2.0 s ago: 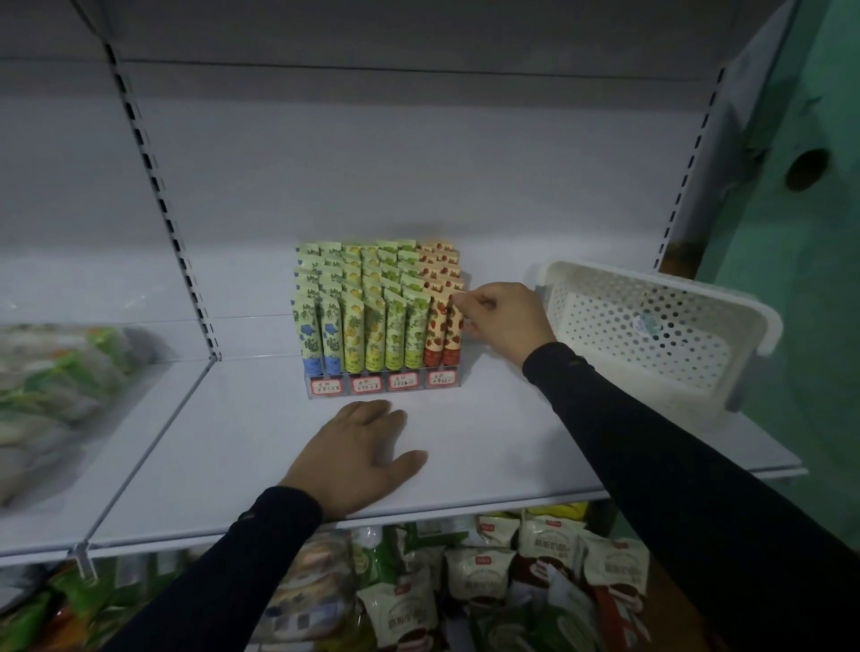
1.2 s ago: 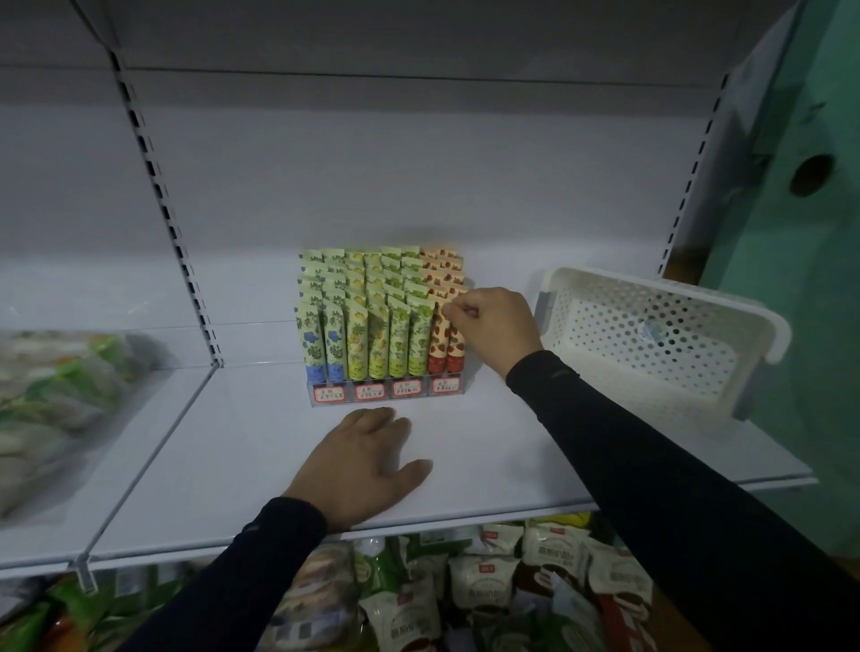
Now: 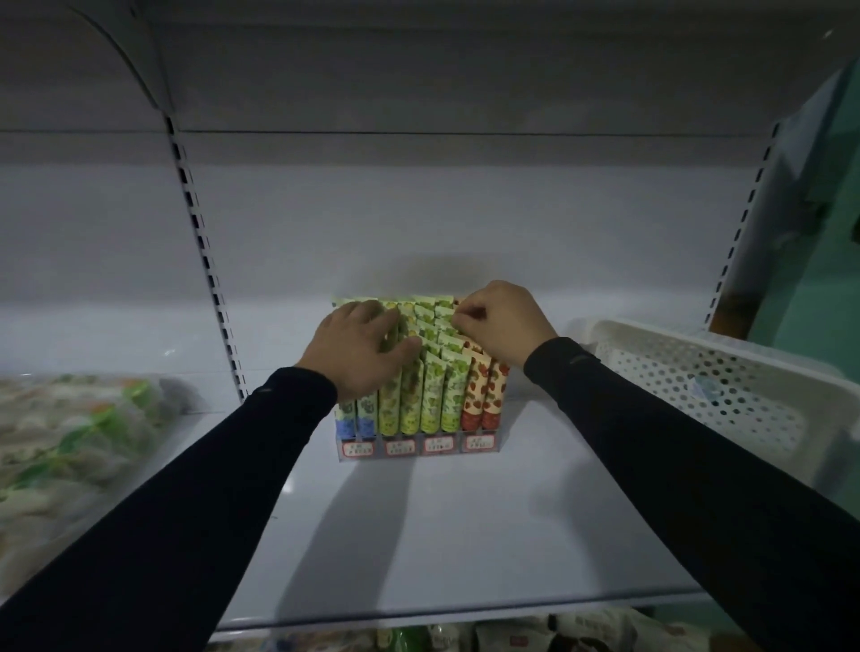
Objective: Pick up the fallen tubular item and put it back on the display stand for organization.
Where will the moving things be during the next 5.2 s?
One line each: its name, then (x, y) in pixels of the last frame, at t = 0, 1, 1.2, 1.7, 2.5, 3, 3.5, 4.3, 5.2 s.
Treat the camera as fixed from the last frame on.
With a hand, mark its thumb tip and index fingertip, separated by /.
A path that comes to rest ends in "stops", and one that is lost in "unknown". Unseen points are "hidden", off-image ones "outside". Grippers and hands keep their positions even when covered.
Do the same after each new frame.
left hand: (418, 337)/(395, 309) (412, 343)/(393, 307) (410, 344)/(393, 307) (411, 344)/(392, 308) (412, 344)/(391, 308) (412, 344)/(393, 308) (415, 341)/(391, 302) (372, 346)/(347, 309) (366, 360)/(367, 327)
right hand: (454, 311)/(456, 322) (453, 299)/(462, 315) (456, 302)/(469, 321) (481, 281)/(488, 301) (480, 317)/(487, 329) (489, 307)/(489, 316) (486, 287)/(492, 306) (390, 306)/(401, 321) (393, 361)/(399, 364)

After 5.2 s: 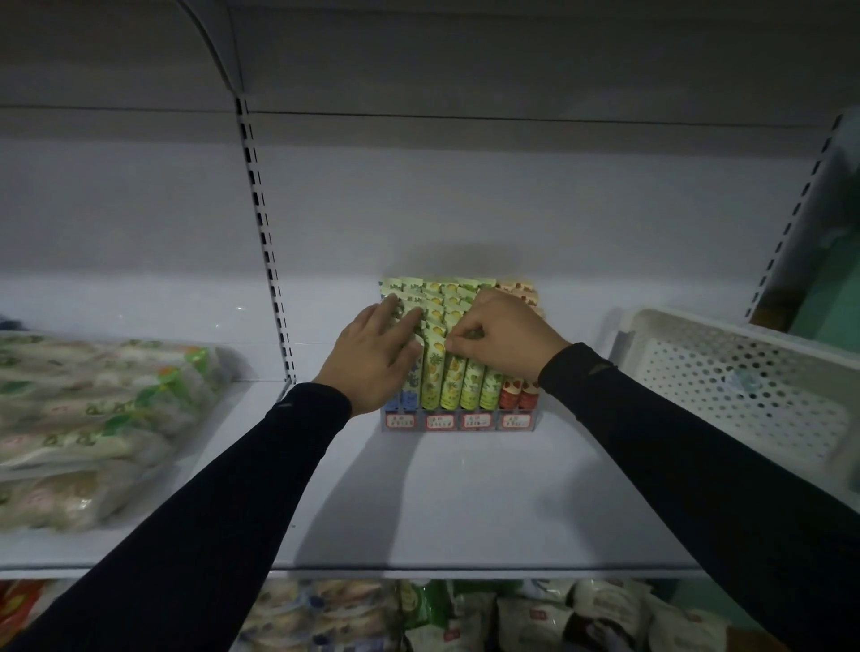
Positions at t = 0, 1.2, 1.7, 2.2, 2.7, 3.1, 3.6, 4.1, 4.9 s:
yellow-green patterned tube: (433, 371) (432, 372) (437, 373) (437, 373) (442, 388) stops
left hand: (415, 336)/(414, 306) (410, 337)/(414, 314) (409, 339)/(410, 327) (406, 339)/(403, 335) (408, 352)/(427, 326) (411, 349)/(429, 322) (413, 353)/(427, 326) (437, 363)/(443, 317) (443, 374)/(461, 326)
right hand: (441, 338)/(445, 342) (438, 332)/(460, 353) (443, 332)/(464, 355) (439, 332)/(464, 353) (457, 318)/(465, 337) (467, 334)/(477, 352) (465, 332)/(482, 354) (478, 318)/(478, 321) (487, 333)/(502, 354)

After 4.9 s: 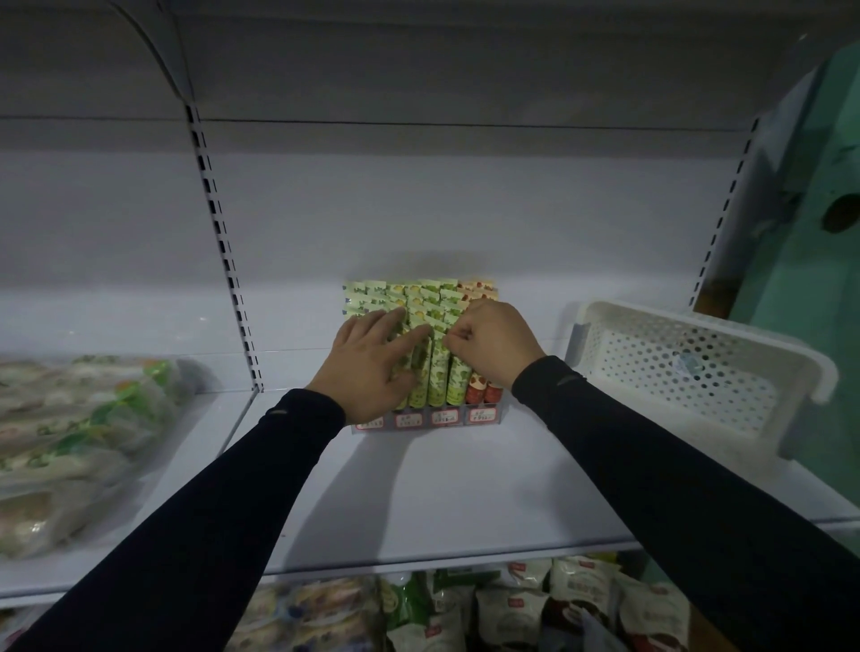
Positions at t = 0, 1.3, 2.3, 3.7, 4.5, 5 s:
red-capped patterned tube: (493, 393) (493, 393) (493, 393) (499, 373) stops
red-capped patterned tube: (476, 386) (478, 370) stops
left hand: (408, 373)/(425, 325) (410, 341)/(398, 309) stops
right hand: (449, 331)/(465, 351) (473, 327)/(489, 344) (484, 315)/(491, 328) (483, 328)/(504, 355) (509, 329)/(519, 351) (507, 331)/(523, 356)

